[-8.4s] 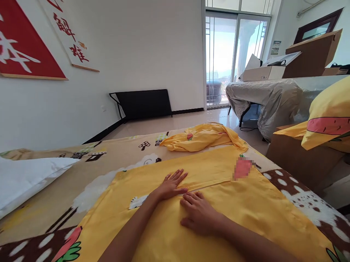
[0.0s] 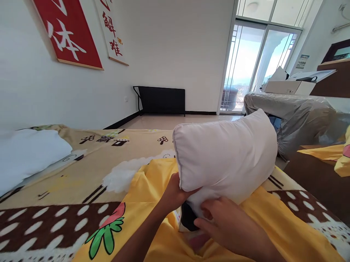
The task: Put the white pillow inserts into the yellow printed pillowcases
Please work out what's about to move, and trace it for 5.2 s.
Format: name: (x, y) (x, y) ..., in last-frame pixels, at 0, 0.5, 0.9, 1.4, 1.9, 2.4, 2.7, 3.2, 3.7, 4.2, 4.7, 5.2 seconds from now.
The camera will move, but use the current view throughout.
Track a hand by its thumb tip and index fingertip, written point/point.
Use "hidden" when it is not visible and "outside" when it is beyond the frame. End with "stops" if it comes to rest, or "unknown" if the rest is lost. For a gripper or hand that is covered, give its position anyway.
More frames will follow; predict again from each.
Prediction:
white pillow insert: (227, 159) (224, 161) (222, 159) (218, 159) (225, 166) (258, 188) (237, 176) (234, 161) (245, 161) (244, 160) (236, 160) (235, 171)
yellow printed pillowcase: (200, 237) (200, 237) (200, 237) (200, 237) (200, 237) (200, 237) (200, 237) (180, 240) (180, 251) (185, 251) (188, 243) (183, 239)
left hand: (201, 187)/(196, 183) (197, 183)/(195, 179) (196, 182)/(194, 179) (189, 174)/(185, 163) (189, 193)/(198, 187) (218, 244)/(229, 228) (192, 199)/(199, 192) (177, 179)/(178, 180) (180, 181)/(185, 175) (177, 181)/(183, 179) (175, 178)/(179, 169) (166, 174)/(172, 170)
right hand: (199, 224)/(203, 225) (186, 225)/(192, 232) (191, 220)/(190, 225) (200, 225)/(204, 227) (243, 171)/(236, 162) (288, 213)/(259, 165) (222, 161)/(221, 165) (185, 207)/(194, 191) (204, 215)/(200, 199) (201, 199)/(197, 197) (193, 189)/(193, 192) (183, 168)/(174, 167)

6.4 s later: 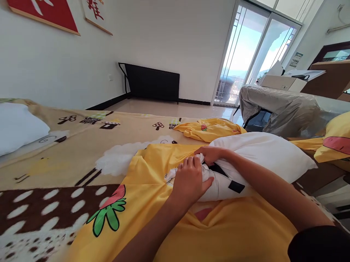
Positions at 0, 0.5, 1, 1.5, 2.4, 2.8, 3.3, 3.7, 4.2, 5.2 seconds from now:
white pillow insert: (252, 160) (251, 163) (249, 158) (239, 150) (256, 173) (265, 166) (251, 167) (255, 176) (257, 174) (266, 167)
yellow printed pillowcase: (197, 222) (197, 222) (197, 222) (197, 222) (197, 222) (194, 219) (193, 216) (178, 225) (183, 227) (197, 220)
left hand: (210, 178)/(198, 159) (200, 169)/(201, 168) (192, 161)/(196, 161) (192, 159)/(195, 162) (203, 167)/(205, 167) (183, 170)/(185, 174) (178, 169)/(176, 167) (174, 159)/(171, 166) (176, 153)/(174, 161) (185, 163)/(189, 159)
right hand: (210, 163)/(200, 163) (208, 164)/(198, 158) (224, 184)/(206, 148) (213, 166)/(197, 153) (229, 183)/(228, 178) (236, 158)/(238, 154) (210, 169)/(206, 161) (214, 185)/(209, 177) (211, 180)/(208, 171) (211, 172)/(204, 160)

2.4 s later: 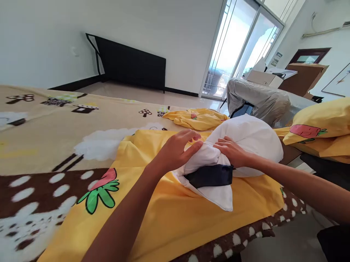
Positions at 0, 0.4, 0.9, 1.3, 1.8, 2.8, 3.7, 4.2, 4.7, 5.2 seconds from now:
white pillow insert: (241, 149) (248, 141) (236, 147) (239, 153) (241, 151) (247, 146) (255, 149) (259, 150) (257, 159) (254, 162)
yellow printed pillowcase: (180, 204) (187, 193) (184, 194) (171, 201) (177, 199) (190, 192) (194, 193) (200, 194) (202, 194) (180, 194)
left hand: (199, 142)/(200, 143) (176, 151)/(178, 155) (169, 153)/(167, 152) (165, 143)/(163, 150) (169, 135)/(167, 142) (179, 143)/(183, 141) (175, 149)/(174, 150) (199, 140)/(193, 147) (213, 133)/(202, 139) (186, 143)/(180, 150)
right hand: (218, 160)/(217, 155) (226, 137)/(227, 133) (201, 150)/(197, 144) (205, 163)/(201, 156) (202, 160)/(199, 152) (202, 153)/(195, 143) (201, 153)/(192, 139) (203, 151)/(195, 140) (187, 159)/(181, 145) unknown

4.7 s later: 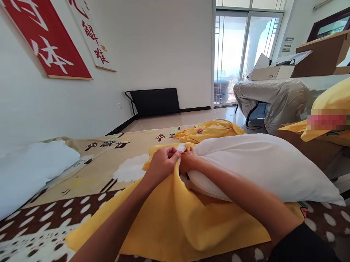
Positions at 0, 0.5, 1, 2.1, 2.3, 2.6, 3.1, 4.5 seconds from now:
white pillow insert: (257, 166) (253, 171) (249, 175) (254, 178) (255, 179) (258, 172) (252, 162) (224, 166)
yellow printed pillowcase: (180, 207) (172, 209) (162, 200) (156, 175) (157, 176) (166, 190) (174, 165) (176, 163)
left hand: (183, 152)/(177, 159) (172, 162)/(169, 169) (172, 173)/(173, 170) (218, 148)/(218, 150) (212, 149)/(211, 152) (176, 145)/(171, 153) (193, 164)/(194, 167) (203, 182)/(204, 185)

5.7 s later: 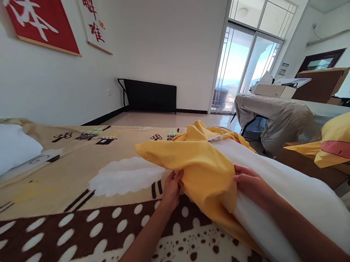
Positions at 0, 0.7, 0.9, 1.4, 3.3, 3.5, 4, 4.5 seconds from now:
white pillow insert: (273, 189) (275, 197) (274, 193) (271, 197) (243, 166) (241, 165) (247, 160) (247, 163)
yellow printed pillowcase: (200, 167) (204, 173) (201, 176) (193, 179) (202, 193) (210, 193) (219, 176) (214, 177)
left hand: (183, 169)/(184, 168) (218, 199)/(216, 212) (215, 214)/(219, 219) (165, 165)/(165, 171) (171, 193)/(172, 190) (180, 200)/(183, 188) (170, 167)/(169, 163) (180, 170)/(182, 163)
right hand: (231, 179)/(222, 171) (235, 160)/(231, 150) (231, 166)/(227, 156) (230, 174)/(226, 161) (222, 180)/(219, 163) (242, 185)/(238, 176) (258, 179)/(254, 182) (238, 171)/(235, 167)

